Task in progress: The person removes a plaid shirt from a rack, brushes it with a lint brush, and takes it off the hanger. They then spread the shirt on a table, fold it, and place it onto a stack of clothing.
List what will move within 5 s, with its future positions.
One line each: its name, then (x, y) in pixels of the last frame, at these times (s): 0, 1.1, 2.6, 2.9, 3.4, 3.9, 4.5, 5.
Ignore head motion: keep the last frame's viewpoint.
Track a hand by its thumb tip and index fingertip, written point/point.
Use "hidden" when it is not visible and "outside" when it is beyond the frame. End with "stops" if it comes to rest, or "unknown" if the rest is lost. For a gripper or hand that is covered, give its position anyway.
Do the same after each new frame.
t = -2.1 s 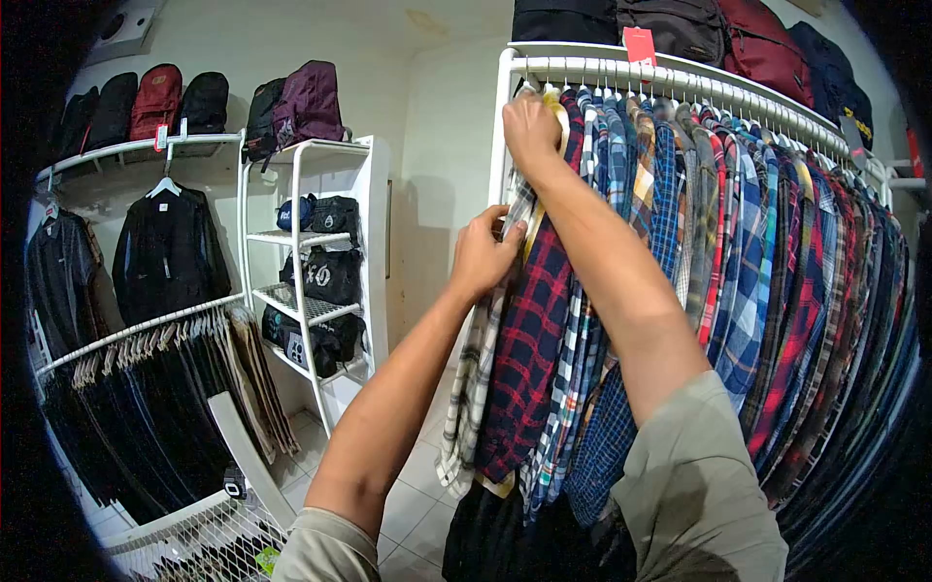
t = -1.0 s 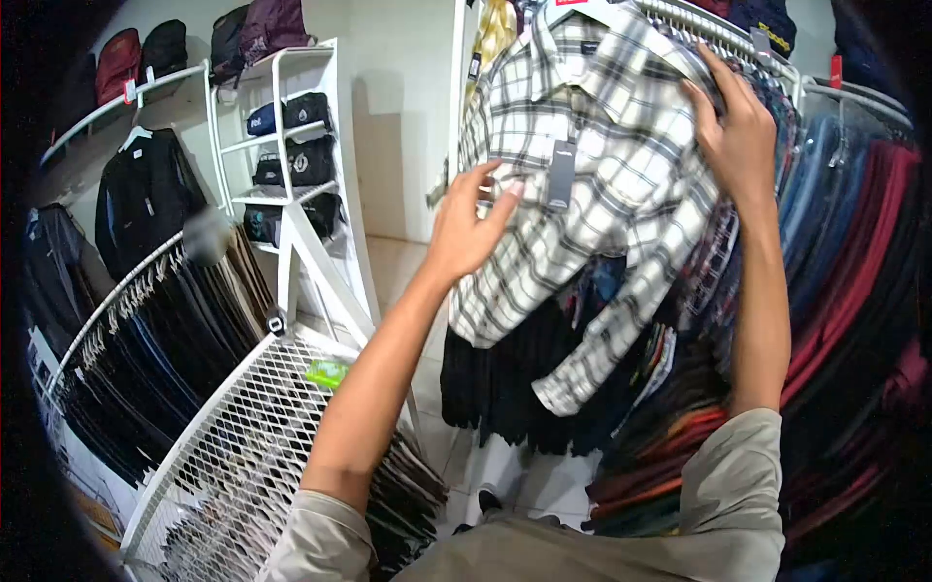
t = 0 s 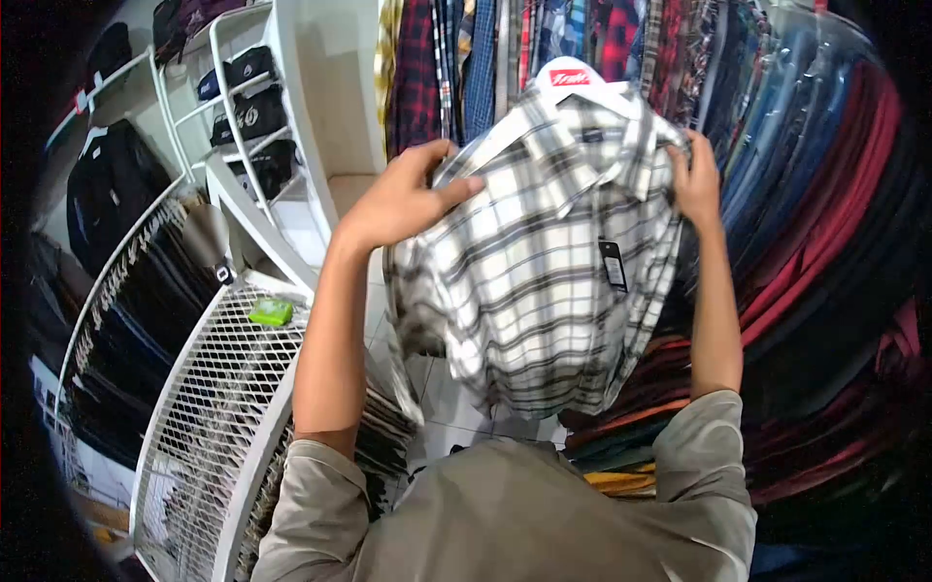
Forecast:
white plaid shirt: (539, 269) (330, 474) (320, 526) (336, 530) (326, 531) (314, 529) (319, 529) (312, 535)
white hanger with red label: (569, 80) (263, 505) (299, 561) (297, 566) outside (291, 578) (305, 581) outside
green lint brush: (271, 313) (252, 311) (258, 491) (261, 504) (266, 524) (239, 509) (242, 490) (240, 496)
left hand: (485, 184)/(470, 175) (270, 511)/(274, 509) (298, 555)/(317, 561) (296, 559)/(316, 566) (292, 578)/outside (288, 572)/(309, 579) (299, 576)/(320, 580) outside
right hand: (674, 145)/(684, 133) (249, 322)/(242, 295) (266, 499)/(234, 476) (270, 503)/(236, 483) (287, 525)/(246, 507) (249, 514)/(219, 493) (247, 496)/(223, 474) (254, 503)/(220, 473)

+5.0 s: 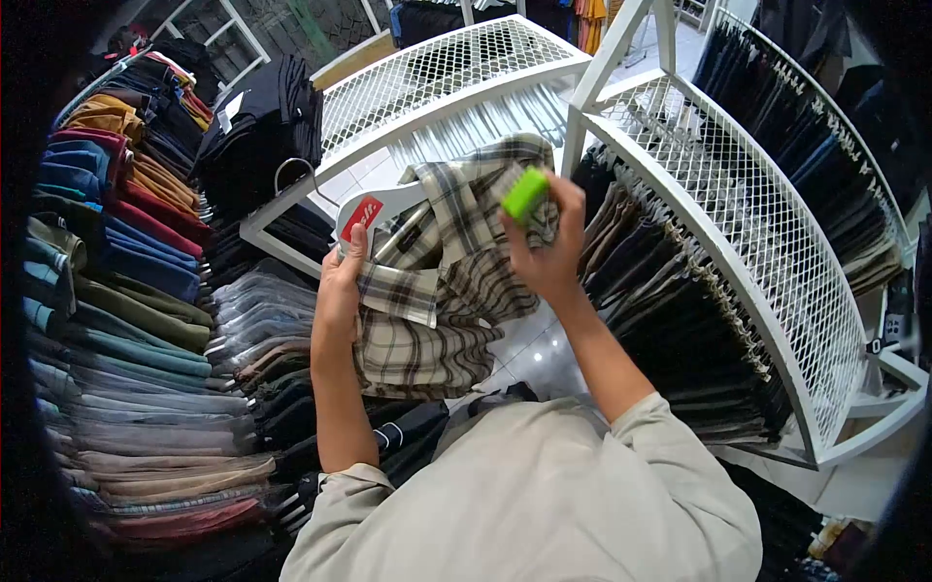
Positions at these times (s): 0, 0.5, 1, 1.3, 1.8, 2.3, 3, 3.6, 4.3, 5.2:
white plaid shirt: (449, 279) (436, 279) (442, 275) (440, 240) (442, 242) (435, 234) (424, 291) (416, 269) (447, 240) (453, 241)
white hanger with red label: (364, 217) (402, 187) (400, 173) (367, 168) (365, 154) (359, 156) (367, 157) (361, 158) (381, 141) (388, 161)
green lint brush: (524, 195) (450, 232) (441, 213) (426, 341) (450, 322) (415, 382) (408, 254) (409, 231) (367, 338) (396, 282)
left hand: (354, 222)/(379, 234) (408, 206)/(412, 222) (401, 174)/(417, 184) (365, 166)/(388, 173) (359, 154)/(383, 158) (359, 155)/(376, 159) (366, 156)/(389, 172) (356, 165)/(375, 162) (385, 146)/(391, 160) (384, 160)/(399, 173)
right hand: (507, 216)/(546, 175) (445, 260)/(465, 209) (439, 239)/(453, 189) (445, 349)/(425, 317) (461, 339)/(451, 304) (443, 379)/(409, 360) (428, 275)/(417, 229) (420, 250)/(418, 204) (393, 345)/(363, 316) (408, 300)/(401, 260)

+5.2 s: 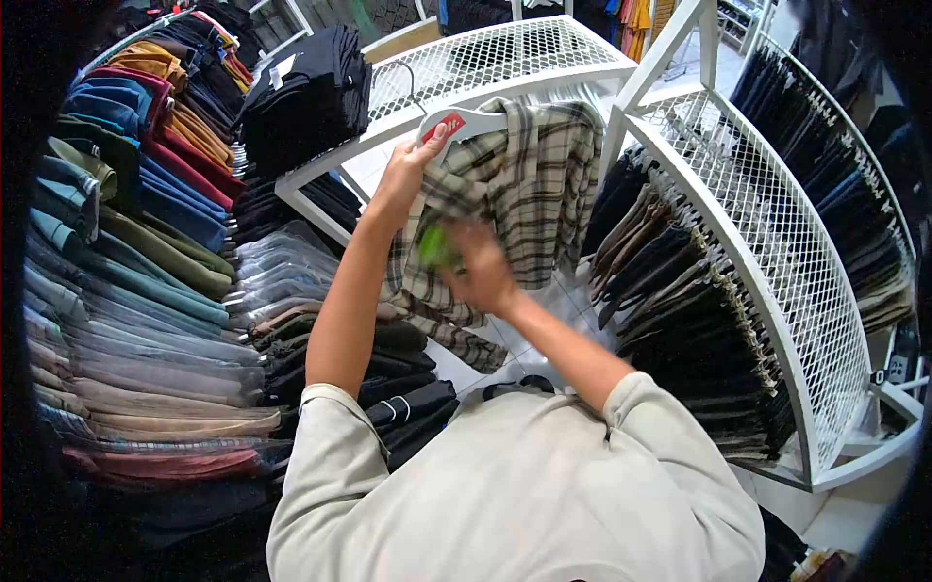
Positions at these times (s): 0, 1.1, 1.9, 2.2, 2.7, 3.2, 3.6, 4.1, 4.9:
white plaid shirt: (498, 211) (510, 243) (509, 254) (520, 257) (509, 275) (492, 256) (489, 262) (501, 266) (491, 271)
white hanger with red label: (446, 128) (454, 164) (504, 170) (526, 161) (482, 196) (480, 209) (485, 226) (484, 237) (481, 240)
green lint brush: (435, 246) (647, 191) (594, 226) (575, 234) (528, 193) (544, 181) (557, 179) (590, 174) (602, 177)
left hand: (444, 125)/(452, 141) (468, 174)/(466, 180) (507, 195)/(509, 168) (532, 168)/(508, 152) (487, 179)/(491, 200) (499, 211)/(497, 188) (467, 241)/(495, 206) (463, 245)/(493, 216) (464, 245)/(491, 221)
right hand: (444, 266)/(444, 224) (630, 185)/(671, 177) (580, 269)/(570, 222) (544, 258)/(561, 218) (517, 208)/(539, 168) (549, 187)/(582, 152) (543, 182)/(569, 155) (577, 177)/(601, 152) (587, 174)/(608, 156)

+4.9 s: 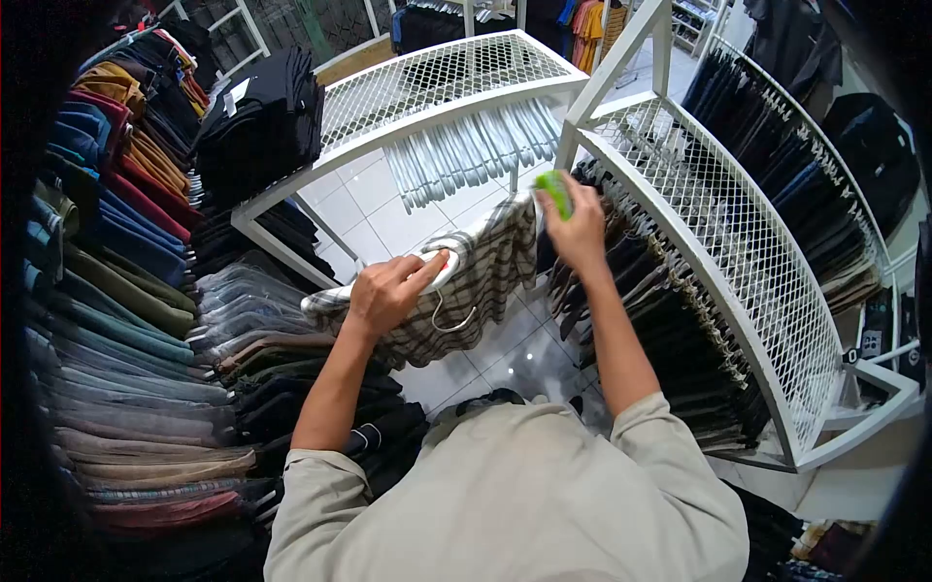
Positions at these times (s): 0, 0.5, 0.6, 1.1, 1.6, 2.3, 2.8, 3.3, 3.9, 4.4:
white plaid shirt: (449, 298) (457, 282) (456, 282) (454, 295) (445, 255) (443, 261) (455, 267) (458, 248) (454, 250) (497, 268)
white hanger with red label: (437, 268) (419, 225) (421, 210) (416, 192) (409, 175) (421, 159) (433, 153) (419, 161) (418, 173) (484, 179)
green lint brush: (555, 195) (543, 187) (495, 207) (467, 201) (428, 254) (471, 243) (474, 230) (448, 269) (584, 150) (674, 240)
left hand: (420, 273)/(446, 248) (429, 219)/(431, 230) (431, 196)/(437, 209) (422, 161)/(435, 183) (406, 149)/(419, 167) (428, 155)/(433, 156) (444, 152)/(441, 146) (419, 158)/(429, 165) (409, 163)/(424, 175) (478, 168)/(477, 185)
right hand: (540, 194)/(560, 173) (526, 194)/(555, 168) (484, 219)/(510, 185) (453, 215)/(483, 175) (425, 275)/(434, 230) (474, 269)/(472, 216) (469, 258)/(477, 206) (447, 303)/(451, 252) (568, 147)/(603, 138) (668, 234)/(692, 233)

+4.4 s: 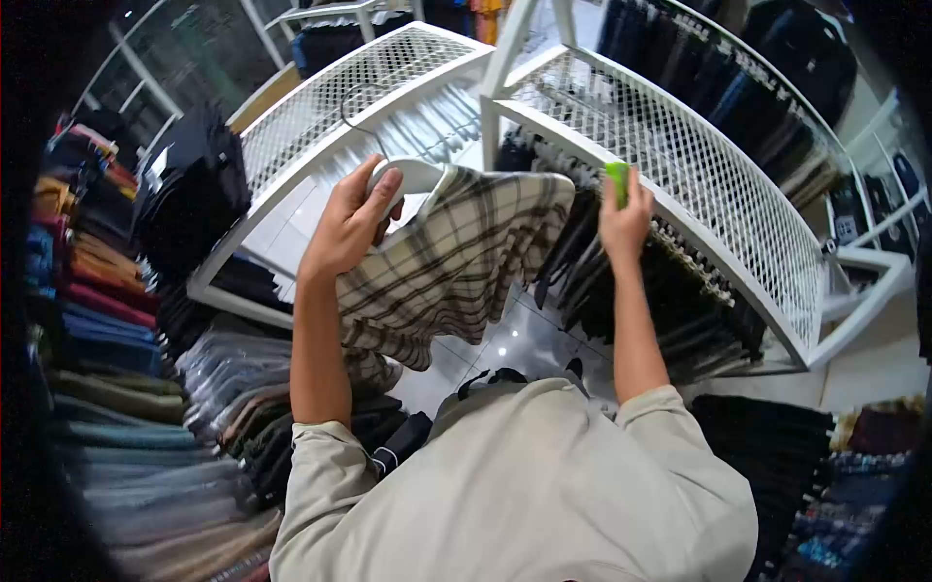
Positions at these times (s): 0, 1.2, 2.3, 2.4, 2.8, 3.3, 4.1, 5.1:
white plaid shirt: (444, 262) (727, 310) (394, 231) (381, 223) (372, 206) (527, 209) (717, 105) (674, 160)
white hanger with red label: (406, 178) (742, 259) (399, 135) (389, 145) (383, 128) (576, 134) (775, 32) (726, 76)
green lint brush: (617, 182) (811, 296) (816, 304) stops
left hand: (397, 168)/(401, 185) (750, 256)/(736, 251) (393, 172)/(384, 145) (375, 179)/(375, 150) (348, 148)/(356, 123) (453, 157)/(453, 137) outside (678, 58)/(665, 53)
right hand: (610, 177)/(635, 170) (802, 290)/(817, 287) (395, 227)/(410, 201) (415, 197)/(426, 174) (472, 163)/(473, 135) (641, 217)/(665, 211) (841, 121)/(844, 133) (731, 60)/(739, 68)

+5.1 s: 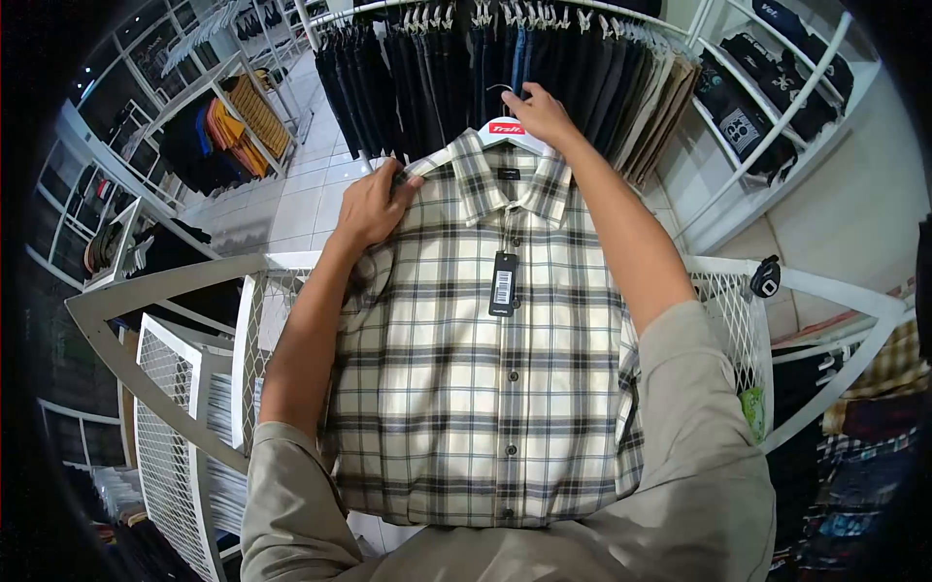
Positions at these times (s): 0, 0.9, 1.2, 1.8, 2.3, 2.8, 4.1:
white plaid shirt: (492, 349) (489, 348) (494, 345) (492, 347) (509, 349) (500, 357) (477, 463)
white hanger with red label: (507, 134) (513, 179) (515, 174) (516, 179) (529, 183) hidden hidden
left hand: (416, 180)/(395, 175) (401, 153)/(394, 161) (403, 149)/(398, 158) (402, 150)/(399, 156) (460, 181)/(441, 184) (447, 136)/(439, 140) (478, 552)/(487, 543)
right hand: (503, 94)/(520, 88) (505, 132)/(493, 129) (511, 136)/(508, 133) (511, 160)/(504, 161) (523, 145)/(518, 146) (505, 215)/(488, 216) (523, 544)/(543, 538)

